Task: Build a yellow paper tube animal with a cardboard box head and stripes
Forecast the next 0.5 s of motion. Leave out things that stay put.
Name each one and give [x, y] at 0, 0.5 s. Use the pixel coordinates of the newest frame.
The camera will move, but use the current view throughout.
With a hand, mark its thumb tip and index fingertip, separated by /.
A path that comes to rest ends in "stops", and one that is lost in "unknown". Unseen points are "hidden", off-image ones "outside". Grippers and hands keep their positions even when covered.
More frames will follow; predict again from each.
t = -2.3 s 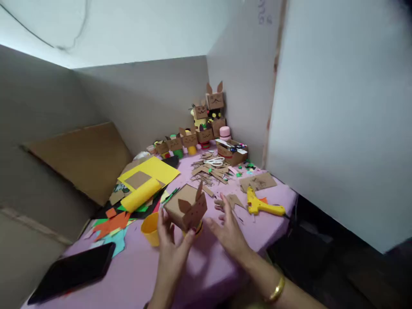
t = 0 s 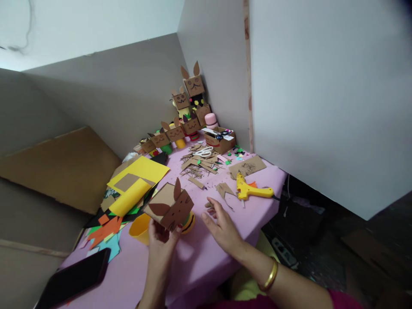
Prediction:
left hand: [180, 221]/[166, 211] [179, 234]/[155, 218]

